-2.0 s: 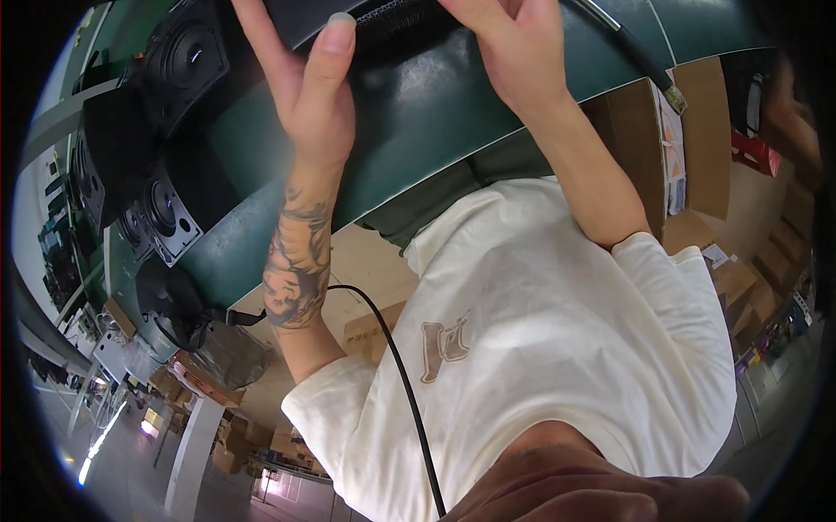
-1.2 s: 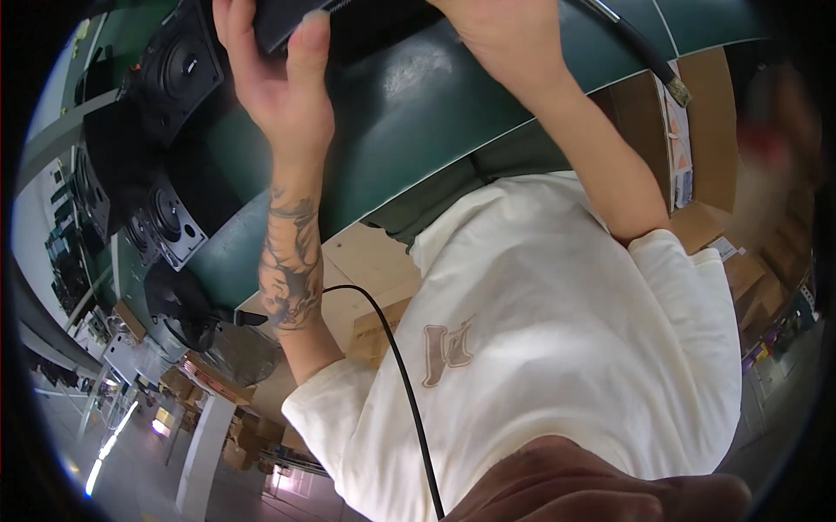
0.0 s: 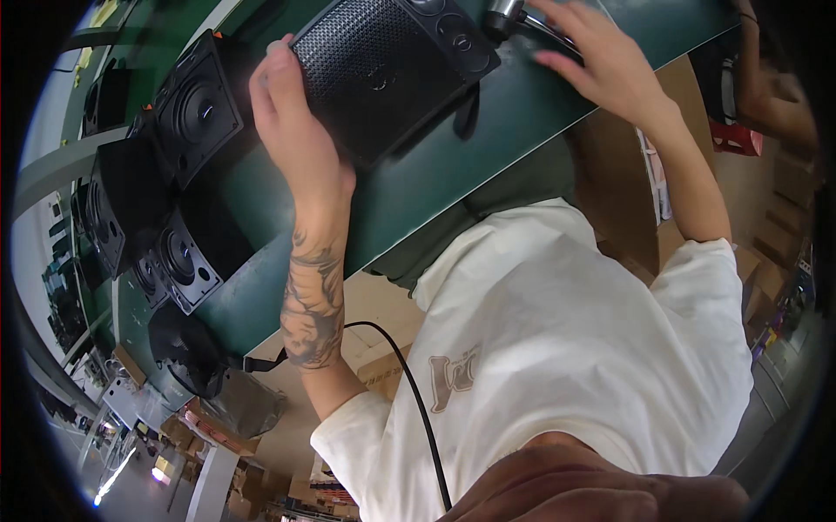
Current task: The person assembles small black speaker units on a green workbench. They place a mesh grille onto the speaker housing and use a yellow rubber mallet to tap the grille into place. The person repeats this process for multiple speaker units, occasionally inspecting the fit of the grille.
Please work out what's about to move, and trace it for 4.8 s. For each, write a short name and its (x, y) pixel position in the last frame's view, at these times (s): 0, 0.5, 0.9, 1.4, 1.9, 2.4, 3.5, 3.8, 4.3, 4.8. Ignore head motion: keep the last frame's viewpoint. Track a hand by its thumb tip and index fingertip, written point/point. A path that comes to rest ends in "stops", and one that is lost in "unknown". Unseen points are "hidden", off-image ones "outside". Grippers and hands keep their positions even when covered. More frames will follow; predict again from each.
black speaker with mesh grille: (389, 72) (397, 70) (398, 67) (396, 71) (397, 69) (403, 60) (392, 69) (387, 75) (393, 66) outside
yellow-tipped rubber mallet: (555, 34) (476, 28) (384, 37) (244, 84) (261, 77) (280, 70) (520, 39) outside (555, 5) (583, 7)
left hand: (272, 58)/(291, 42) (300, 57)/(309, 42) (312, 64)/(301, 40) (349, 76)/(309, 42) (349, 70)/(317, 39) (350, 71)/(321, 39) (296, 79)/(307, 43) (289, 83)/(295, 49) (407, 143)/(392, 81) (355, 23)/outside
right hand: (549, 32)/outside outside outside (341, 3)/outside (337, 17)/(287, 7) (338, 20)/(307, 13) (562, 51)/(515, 21) outside (566, 23)/outside (576, 34)/(571, 19)

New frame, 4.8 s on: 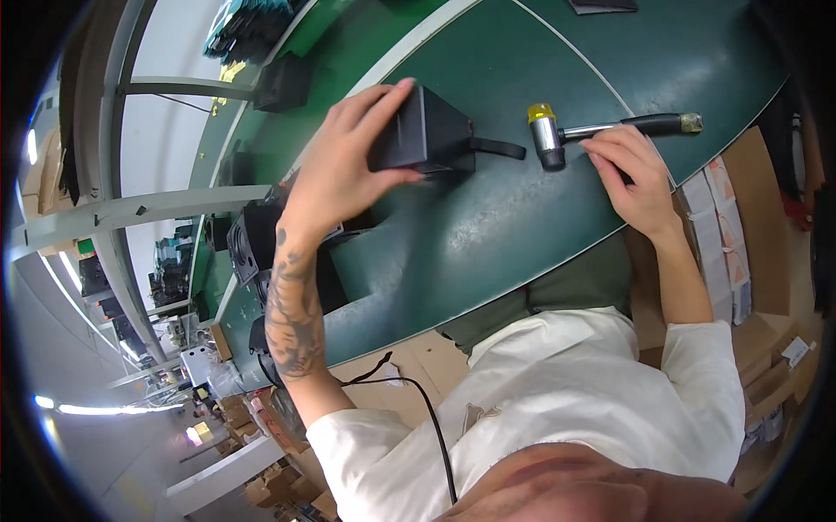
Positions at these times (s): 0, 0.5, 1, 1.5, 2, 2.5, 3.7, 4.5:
black speaker with mesh grille: (421, 130) (363, 32) (366, 10) (366, 10) (366, 10) hidden hidden hidden
black speaker housing with orange tab: (281, 82) (281, 82) (281, 82) (282, 74) (428, 254) (438, 258) (448, 258) (455, 261)
black mesh grille: (604, 5) (604, 5) (604, 5) (604, 5) outside outside (448, 241) (467, 229)
left hand: (411, 173)/(404, 79) (362, 2)/outside (294, 56)/(268, 50) (268, 58)/(264, 58) (420, 288)/(424, 201) (411, 255)/(378, 197) (410, 260)/(394, 209) (403, 224)/(436, 209)
right hand: (599, 155)/(590, 143) (608, 150)/(598, 134) (612, 167)/(602, 153) (603, 163)/(589, 146) outside (595, 2)/outside (460, 280)/(404, 240) (499, 265)/(434, 220)

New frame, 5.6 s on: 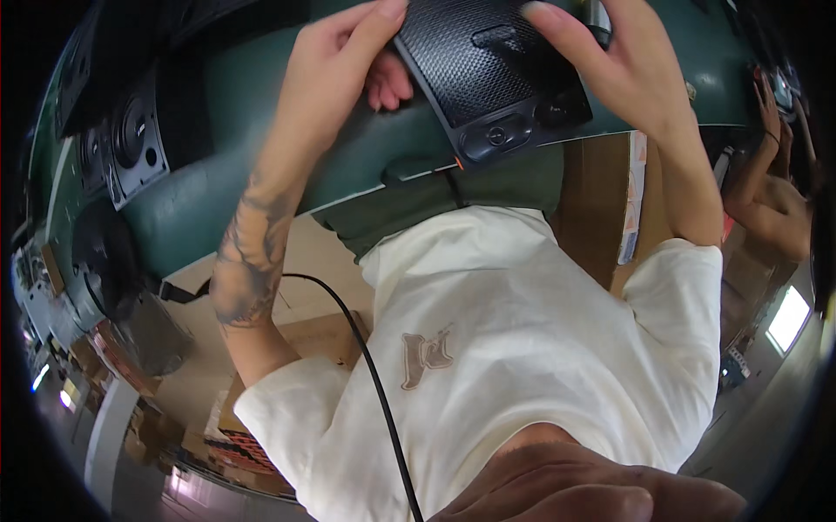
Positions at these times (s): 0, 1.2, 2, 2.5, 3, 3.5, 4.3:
yellow-tipped rubber mallet: (687, 89) (687, 89) (687, 89) (687, 89) (687, 89) (623, 57) outside
black speaker housing with orange tab: (494, 76) outside (471, 12) (469, 1) (474, 22) (466, 32) (467, 34)
black mesh grille: (483, 55) (478, 10) (473, 19) (479, 16) (465, 23) (446, 33) (449, 38)
left hand: (398, 3)/(419, 23) outside outside outside outside outside outside
right hand: (528, 44)/outside outside outside outside outside (630, 61)/(631, 35) outside

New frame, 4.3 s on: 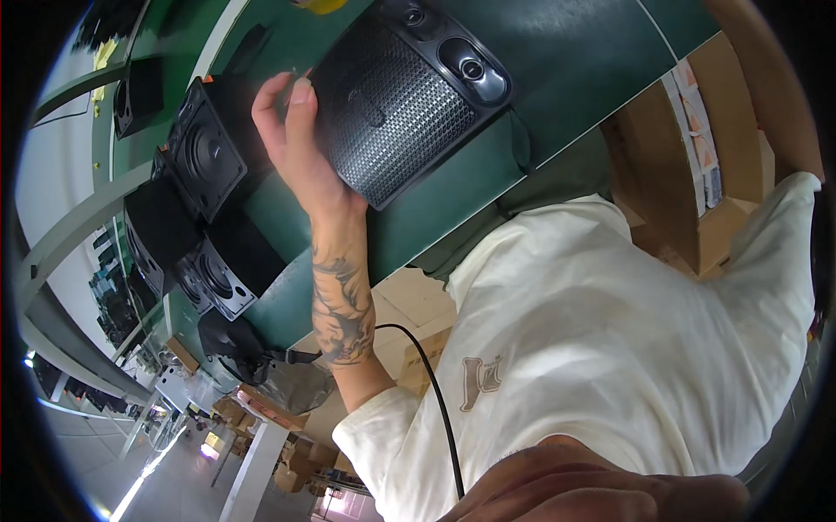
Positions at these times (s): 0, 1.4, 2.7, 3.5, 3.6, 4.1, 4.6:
yellow-tipped rubber mallet: (321, 5) outside stops
black speaker housing with orange tab: (402, 102) (402, 118) (401, 114) (371, 103) (374, 91) (421, 79) (413, 85)
black mesh grille: (389, 117) (393, 124) (396, 121) (372, 114) (367, 101) (465, 78) (455, 75)
left hand: (300, 86)/(289, 74) (280, 98)/(298, 55) (322, 109)/(277, 73) (367, 147)/(225, 130) (394, 144)/(247, 133) (461, 144)/(420, 133) (460, 147)/(420, 124)
right hand: outside (462, 133)/(356, 48) (443, 86)/outside (464, 84)/outside (477, 81)/outside (444, 114)/(484, 23) (450, 93)/(482, 2)

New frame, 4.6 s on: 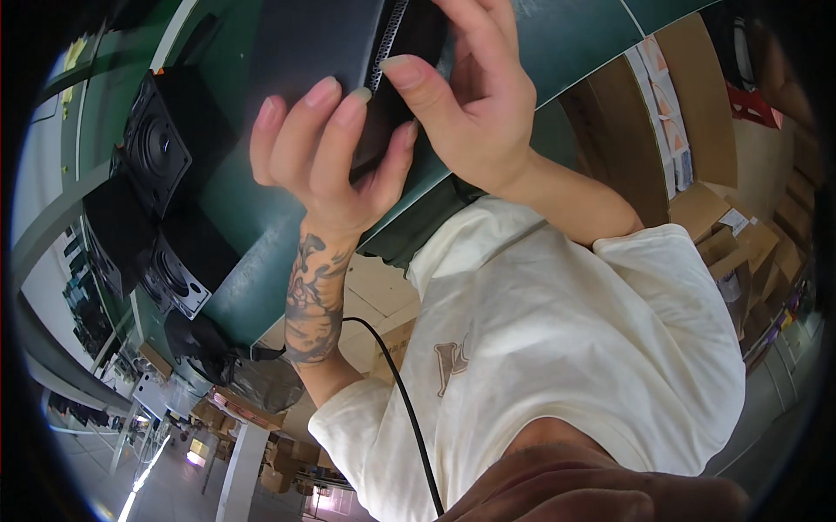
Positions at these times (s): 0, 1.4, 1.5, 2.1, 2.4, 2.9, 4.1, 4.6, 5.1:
black speaker housing with orange tab: (353, 59) (316, 66) (315, 68) (315, 77) (310, 79) (322, 80) (330, 103) (313, 75) (287, 99)
black mesh grille: (397, 46) (347, 71) (346, 72) (346, 81) (310, 89) (314, 91) (323, 111) (295, 78) (274, 62)
left hand: (407, 124)/(358, 97) (362, 122)/(282, 80) (356, 122)/(269, 75) (329, 111)/(248, 85) (204, 127)/(209, 61) (208, 79)/(246, 44) (216, 85)/(260, 49) (314, 186)/(279, 137) (253, 131)/(168, 86)
right hand: (391, 65)/outside (409, 26)/outside (404, 18)/outside (357, 17)/outside (307, 7)/outside (373, 109)/(216, 67) (369, 143)/(271, 104) (307, 16)/outside (397, 106)/(360, 50)

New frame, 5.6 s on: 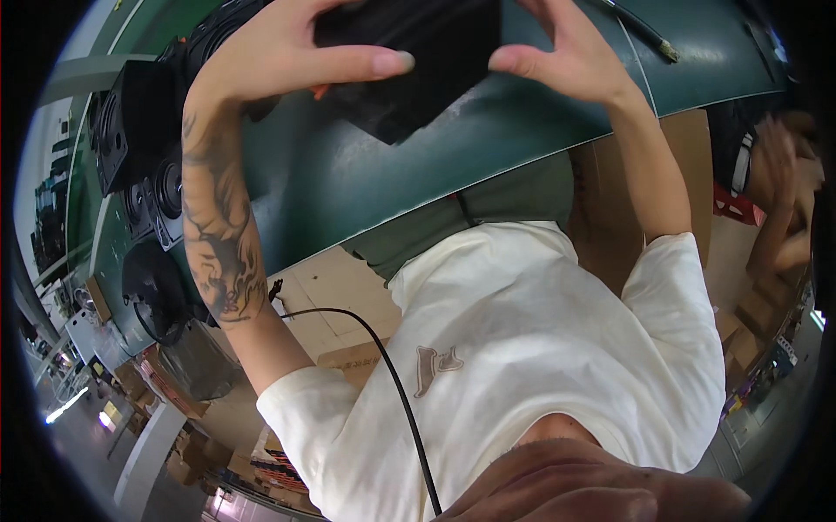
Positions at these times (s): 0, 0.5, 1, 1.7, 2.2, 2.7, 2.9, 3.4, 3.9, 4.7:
black speaker housing with orange tab: (408, 55) (395, 44) (406, 39) (409, 47) (404, 50) (417, 61) (413, 57) (421, 59) (417, 41) (434, 35)
black mesh grille: (431, 52) (419, 52) (431, 42) (436, 55) (430, 55) (442, 45) (434, 34) (456, 37) outside (603, 31)
left hand: (397, 64)/outside (353, 25)/outside (416, 37)/outside (387, 24)/outside (397, 58)/outside (352, 26)/(339, 3) (355, 34)/(352, 27) (360, 28)/(359, 20) (352, 28)/(354, 20) (344, 24)/(356, 15)
right hand: (492, 57)/outside (443, 13)/outside (461, 6)/outside (446, 16)/outside (465, 7)/outside (438, 5)/outside (419, 65)/outside (436, 44)/outside (418, 45)/outside outside

